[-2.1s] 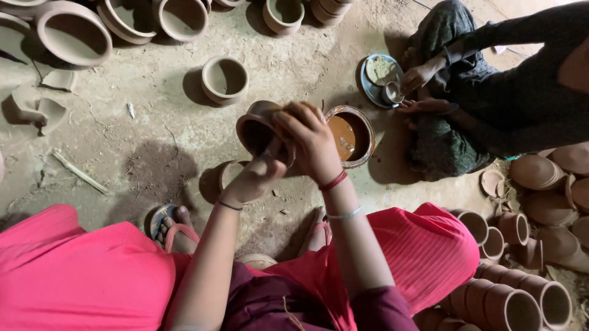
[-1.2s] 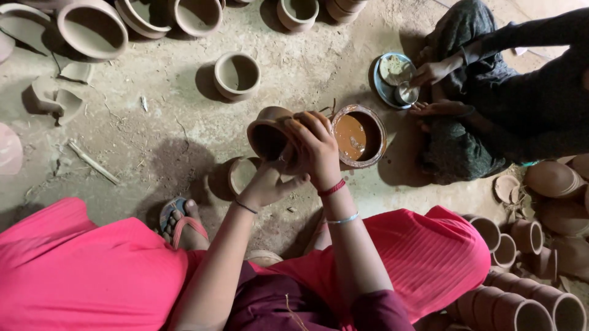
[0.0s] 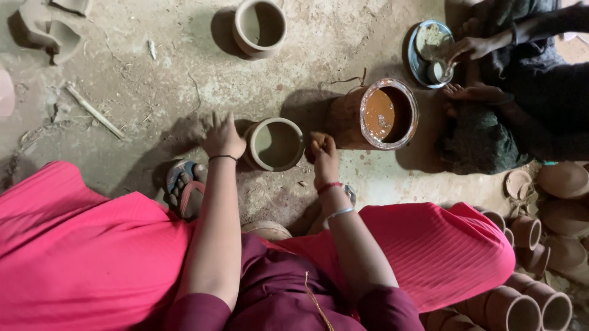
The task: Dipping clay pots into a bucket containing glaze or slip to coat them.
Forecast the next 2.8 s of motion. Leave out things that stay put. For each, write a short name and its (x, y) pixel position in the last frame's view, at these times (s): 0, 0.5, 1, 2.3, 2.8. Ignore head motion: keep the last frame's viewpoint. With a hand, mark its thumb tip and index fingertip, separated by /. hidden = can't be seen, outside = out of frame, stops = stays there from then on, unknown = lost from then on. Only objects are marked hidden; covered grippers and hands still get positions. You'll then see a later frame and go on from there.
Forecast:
slip-soaked orange sponge: (313, 147) (256, 125) (310, 138) (297, 170) (309, 158)
left hand: (244, 135)/(230, 112) (262, 164)/(245, 130) (265, 172)/(246, 132) stops
right hand: (315, 142)/(318, 135) (264, 139)/(251, 127) (307, 147)/(302, 137) (301, 179)/(285, 172) (296, 149)/(304, 152)

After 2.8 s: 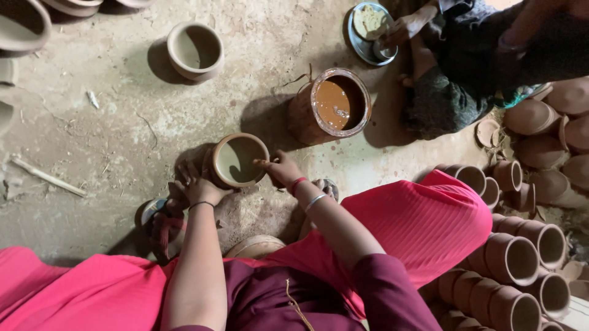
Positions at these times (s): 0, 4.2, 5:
small round clay pot: (238, 161) outside hidden
slip-soaked orange sponge: (274, 165) outside (339, 132)
right hand: (258, 160)/(268, 160) (503, 330)/outside (339, 136)/(339, 131)

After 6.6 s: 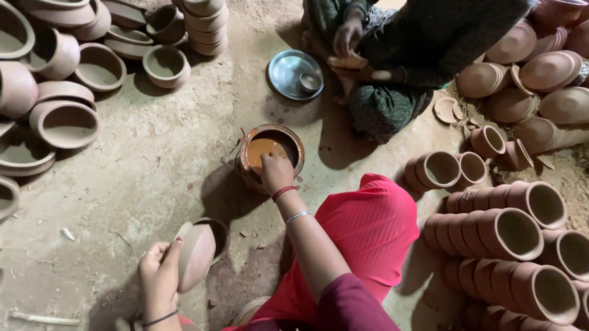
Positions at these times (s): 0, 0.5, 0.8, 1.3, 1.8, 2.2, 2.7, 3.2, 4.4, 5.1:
small round clay pot: (192, 256) (187, 244) (188, 230) (183, 224) (181, 211) (181, 218) (180, 219) (174, 213) (180, 226) (183, 217)
slip-soaked orange sponge: (267, 159) (263, 160) (265, 155) (268, 149) (275, 143) (260, 144) (266, 148) (188, 214) (209, 183) (190, 205)
left hand: (177, 242)/(179, 249) (166, 234)/(174, 238) (145, 228)/(160, 223) (138, 230)/(155, 218) (134, 227)/(149, 209) (131, 226)/(152, 210) (129, 227)/(150, 211) (127, 229)/(150, 209) (104, 253)/(139, 225) (146, 222)/(168, 237)
right hand: (260, 164)/(264, 161) (260, 165)/(258, 151) (267, 162)/(261, 151) (271, 155)/(261, 147) (280, 152)/(272, 136) (262, 150)/(254, 138) (264, 149)/(258, 145) (198, 216)/(179, 212) (219, 203)/(198, 187) (207, 219)/(184, 205)

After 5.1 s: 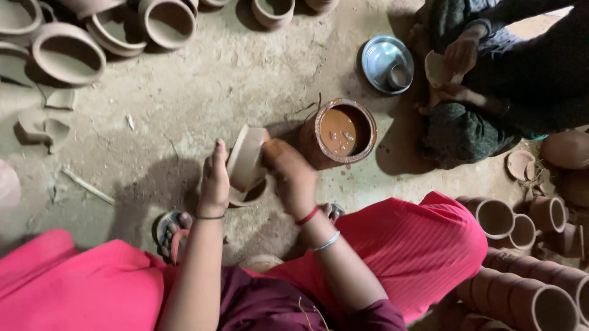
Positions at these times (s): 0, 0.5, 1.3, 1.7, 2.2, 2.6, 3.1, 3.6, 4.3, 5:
small round clay pot: (248, 159) (244, 167) (235, 173) (247, 170) (261, 170) (257, 168) (258, 185) (254, 148) (236, 134) (241, 141)
slip-soaked orange sponge: (271, 151) (279, 158) (248, 180) (281, 157) (286, 187) (289, 147) (278, 155) (275, 157) (257, 144) (271, 165)
left hand: (220, 149)/(227, 171) (206, 155)/(231, 166) (209, 143)/(237, 150) (237, 157)/(243, 170) (239, 163)/(240, 185) (247, 158)/(253, 170) (230, 155)/(260, 174) (210, 152)/(261, 137) (231, 160)/(251, 131) (183, 156)/(231, 128)
right hand: (278, 169)/(267, 148) (277, 167)/(271, 150) (267, 185)/(242, 174) (279, 170)/(268, 154) (283, 169)/(276, 153) (289, 157)/(287, 138) (282, 158)/(274, 145) (274, 168)/(265, 153) (259, 153)/(255, 133) (271, 169)/(264, 158)

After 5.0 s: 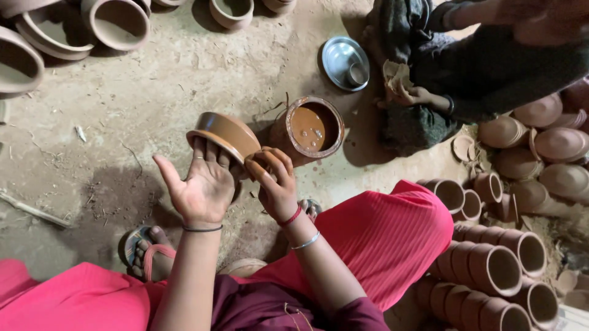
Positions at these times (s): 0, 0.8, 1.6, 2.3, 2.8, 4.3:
small round clay pot: (224, 141) (237, 139) (213, 158) (225, 185) stops
slip-soaked orange sponge: (257, 165) (248, 131) (245, 166) (268, 175) (214, 204) (249, 214)
left hand: (161, 159)/(211, 127) (255, 179)/(252, 148) (162, 154)/(202, 140) (194, 149)/(206, 149) (163, 169)/(191, 174) (179, 173)/(190, 177)
right hand: (256, 169)/(250, 158) (253, 146)/(241, 125) (246, 172)/(243, 155) (263, 173)/(268, 167) (225, 207)/(212, 201) (248, 221)/(235, 207)

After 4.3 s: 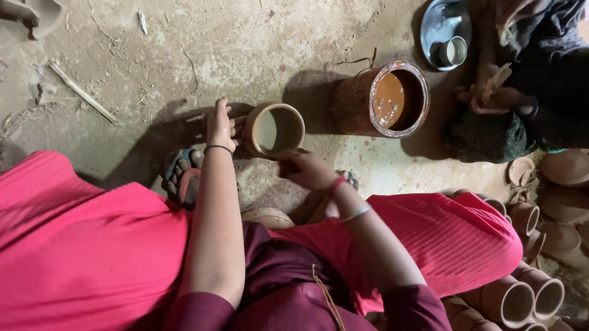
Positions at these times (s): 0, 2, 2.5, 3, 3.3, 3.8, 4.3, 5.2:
small round clay pot: (274, 131) outside outside outside outside outside hidden hidden
slip-soaked orange sponge: (288, 166) outside outside outside outside (487, 182) (368, 121) (380, 133)
right hand: (285, 173)/(276, 154) outside outside outside outside (467, 197)/(501, 174) (384, 122)/(383, 113) (381, 142)/(378, 121)

